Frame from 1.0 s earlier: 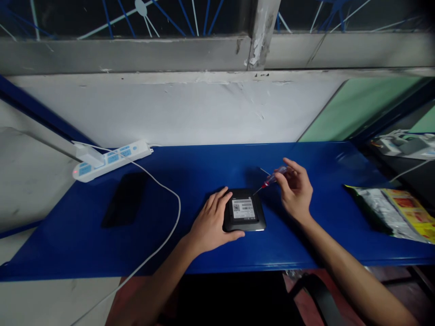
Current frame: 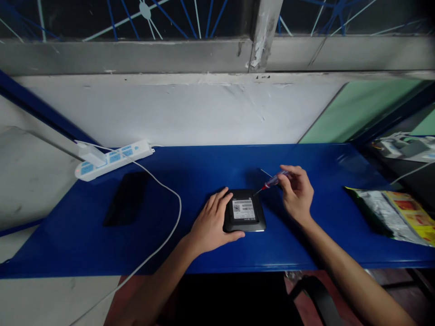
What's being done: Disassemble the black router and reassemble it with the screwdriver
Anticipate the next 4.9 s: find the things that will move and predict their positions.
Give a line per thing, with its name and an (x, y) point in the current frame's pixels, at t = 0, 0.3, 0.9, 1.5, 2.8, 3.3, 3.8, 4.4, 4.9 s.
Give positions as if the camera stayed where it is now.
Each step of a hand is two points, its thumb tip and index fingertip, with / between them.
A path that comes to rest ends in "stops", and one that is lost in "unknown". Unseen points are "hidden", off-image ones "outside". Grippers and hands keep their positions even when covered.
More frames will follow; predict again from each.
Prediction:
black router with white label: (245, 210) (245, 210) (244, 211) (242, 193) stops
left hand: (241, 235)/(234, 195) (242, 236)/(234, 195) (241, 235)/(235, 192) (240, 213)/(233, 177) stops
right hand: (280, 176)/(281, 168) (279, 176)/(281, 161) (282, 175)/(289, 161) (277, 177)/(281, 166) (285, 177)/(279, 166) (280, 179)/(278, 168) (283, 178)/(280, 165) (280, 177)/(280, 165) (291, 178)/(279, 166)

